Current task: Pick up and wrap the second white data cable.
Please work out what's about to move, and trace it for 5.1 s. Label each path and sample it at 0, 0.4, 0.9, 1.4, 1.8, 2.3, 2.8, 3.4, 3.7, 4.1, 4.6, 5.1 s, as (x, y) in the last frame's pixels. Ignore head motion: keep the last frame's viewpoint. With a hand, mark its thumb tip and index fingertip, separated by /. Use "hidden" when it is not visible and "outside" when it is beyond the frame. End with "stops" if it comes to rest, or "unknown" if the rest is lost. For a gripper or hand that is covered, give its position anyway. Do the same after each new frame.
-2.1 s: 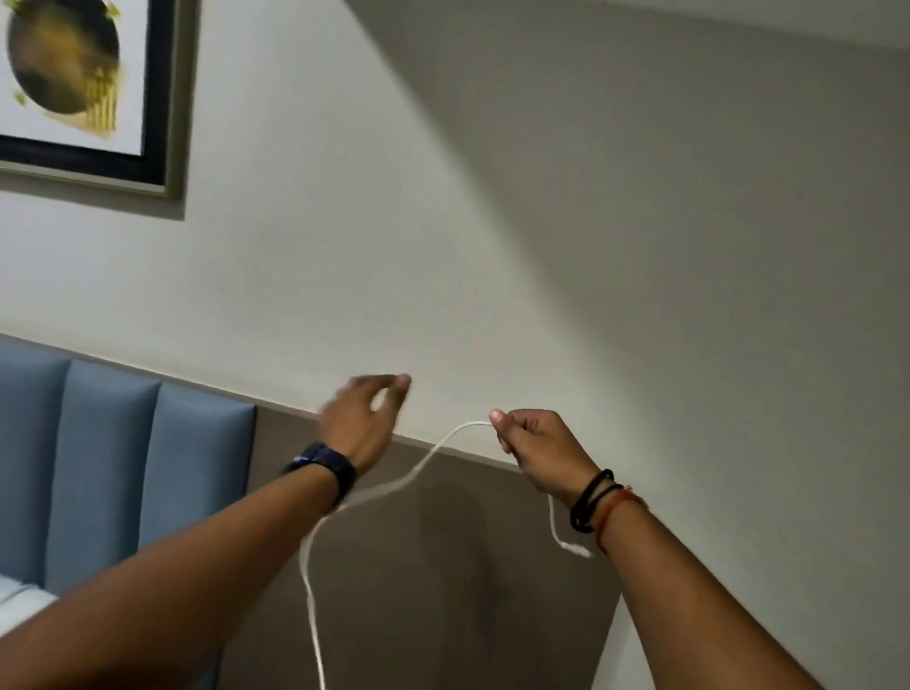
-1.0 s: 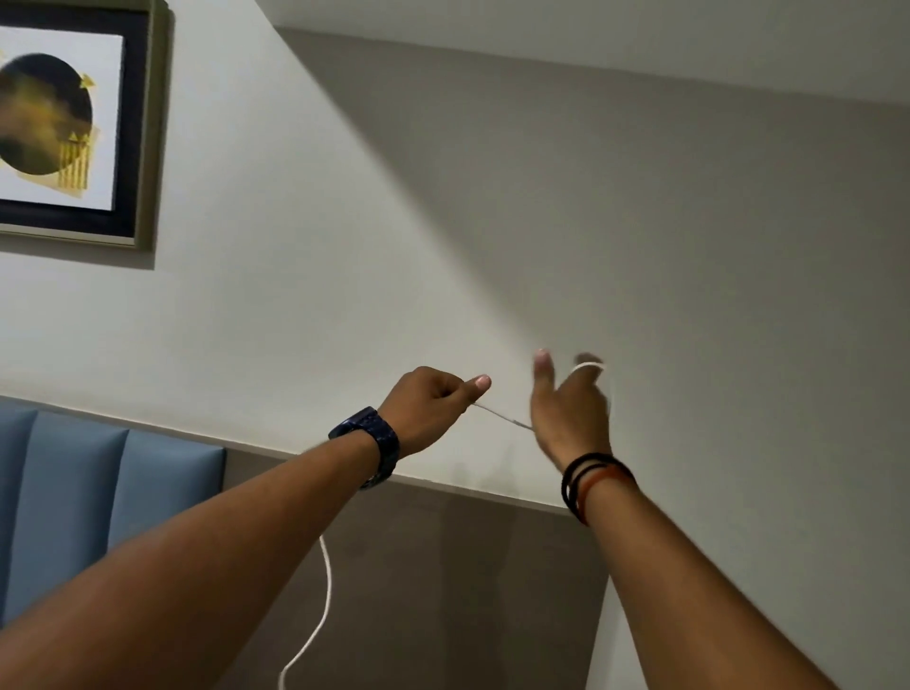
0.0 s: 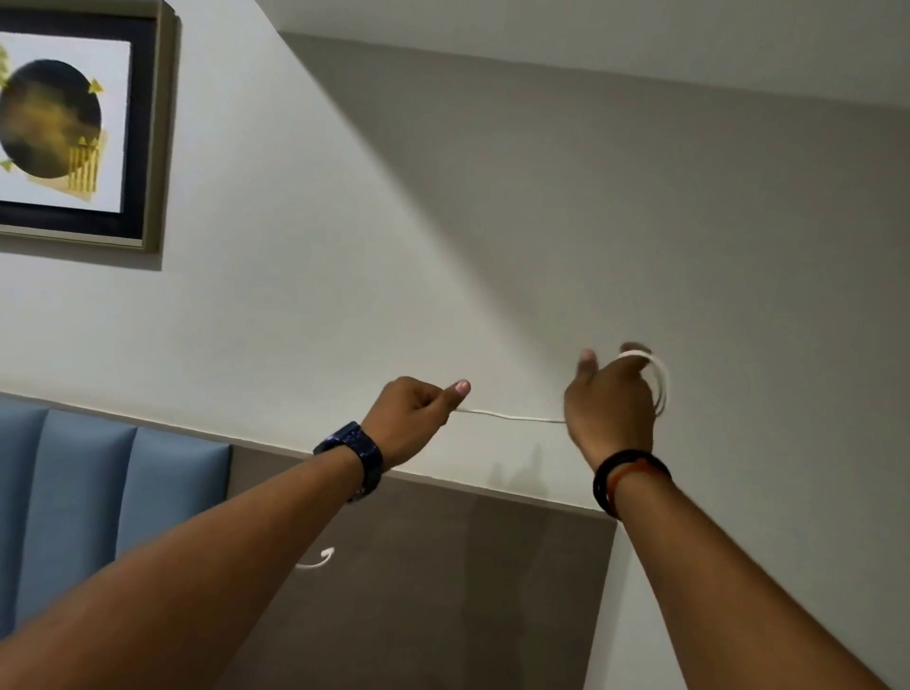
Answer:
white data cable: (533, 420) (490, 408) (690, 374) (495, 453) (498, 408) (479, 435) (476, 388) (495, 393) (499, 402) (509, 405) (501, 416) (500, 414)
left hand: (466, 379)/(419, 428) (404, 331)/(376, 372) (515, 412)/(466, 458) (408, 328)/(367, 372) (474, 402)/(453, 465) (444, 386)/(409, 412) (448, 361)/(449, 382) (479, 398)/(490, 391) (486, 400)/(500, 400) (508, 429)/(503, 407) (479, 407)/(457, 389) (507, 438)/(474, 406)
right hand: (590, 350)/(622, 357) (522, 357)/(531, 443) (646, 334)/(642, 341) (500, 410)/(521, 487) (573, 289)/(549, 323) (486, 415)/(497, 473) (502, 361)/(529, 424) (520, 377)/(550, 431) (528, 382)/(555, 434) (540, 388)/(565, 440) (531, 388)/(517, 432) (526, 389)/(516, 436)

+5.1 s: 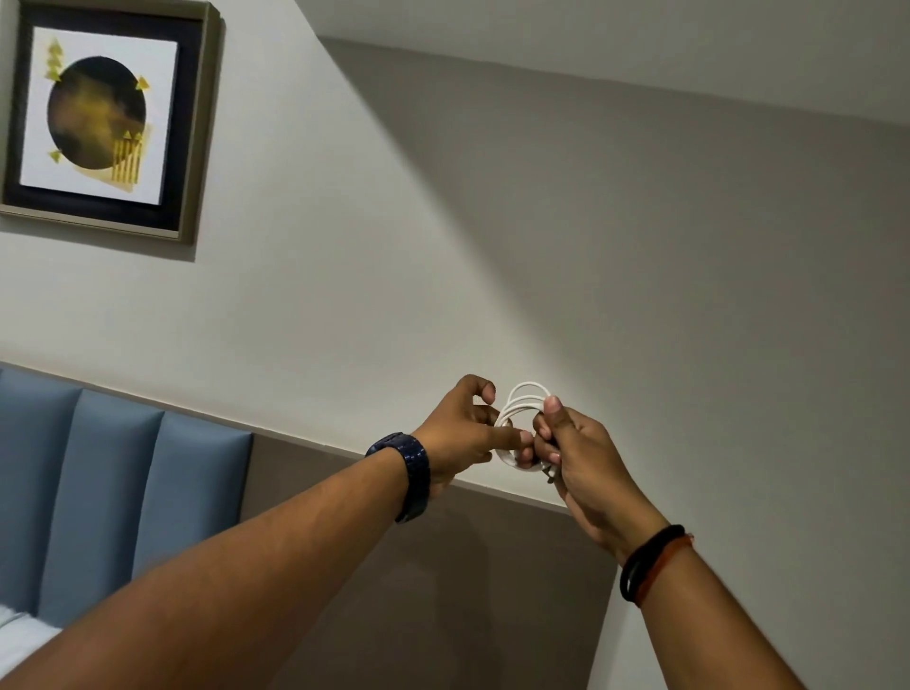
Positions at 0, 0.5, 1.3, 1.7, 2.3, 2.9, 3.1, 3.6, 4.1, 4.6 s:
white data cable: (522, 415) (524, 443) (508, 452) (533, 444) (513, 444) (520, 457) (516, 451) (510, 440) (513, 442) (503, 440)
left hand: (527, 440)/(496, 407) (506, 462)/(494, 461) (475, 423)/(487, 410) (513, 439)/(529, 435) (496, 430)/(484, 409) (515, 451)/(495, 433) (502, 434)/(481, 419) (496, 419)/(467, 408) (500, 435)/(488, 434) (514, 463)/(507, 481)
right hand: (548, 393)/(537, 438) (545, 417)/(542, 462) (540, 413)/(533, 458) (563, 412)/(548, 450) (536, 415)/(519, 452) (541, 425)/(533, 456) (540, 417)/(525, 437) (540, 410)/(524, 434) (540, 408)/(521, 436) (533, 410)/(521, 447)

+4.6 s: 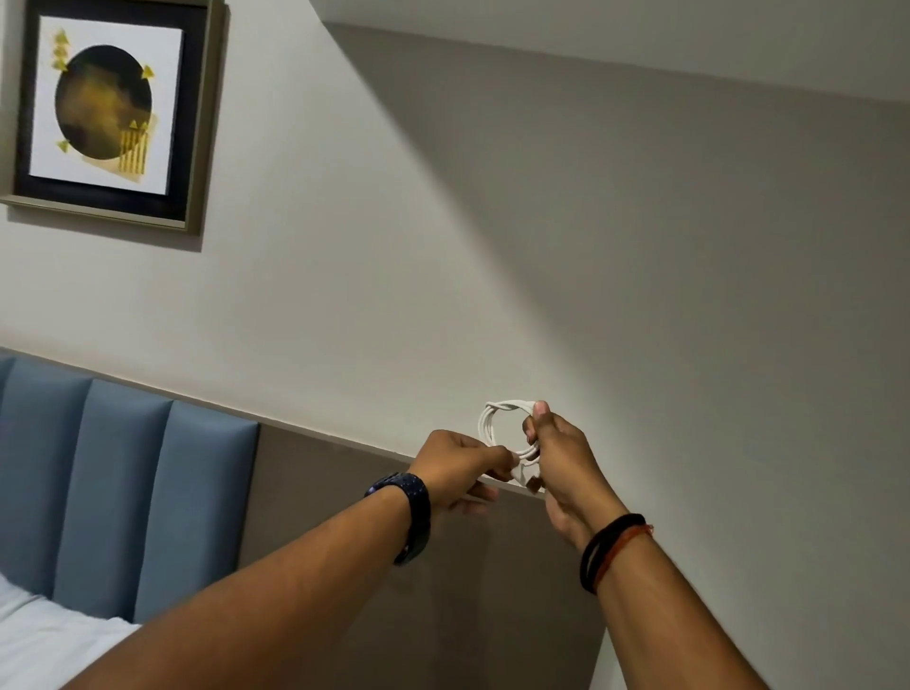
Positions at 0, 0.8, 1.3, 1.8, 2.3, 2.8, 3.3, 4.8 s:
white data cable: (509, 431) (517, 449) (513, 445) (514, 454) (514, 462) (509, 474) (494, 468) (517, 523)
left hand: (519, 455)/(512, 473) (498, 432)/(495, 436) (495, 431)/(491, 429) (499, 436)/(495, 441) (493, 447)/(477, 461) (489, 443)/(480, 456) (480, 446)/(476, 446) (495, 507)/(494, 502)
right hand: (540, 401)/(527, 439) (544, 416)/(531, 452) (534, 434)/(543, 433) (531, 455)/(532, 455) (532, 461)/(541, 439) (508, 501)/(517, 474) (517, 473)/(504, 462) (525, 523)/(515, 516)

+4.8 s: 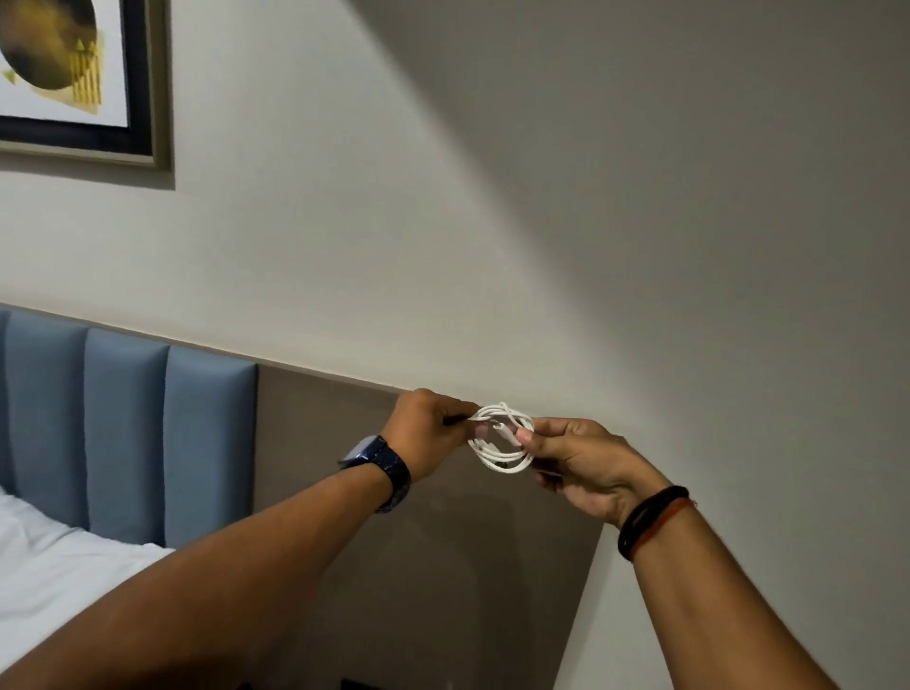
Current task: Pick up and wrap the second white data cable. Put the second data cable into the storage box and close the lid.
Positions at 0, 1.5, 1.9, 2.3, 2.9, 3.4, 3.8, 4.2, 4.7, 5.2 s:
white data cable: (502, 437) outside outside outside stops
left hand: (482, 425)/(483, 420) outside outside outside outside outside outside outside outside outside
right hand: (511, 437)/(502, 433) outside outside outside outside outside outside outside outside outside

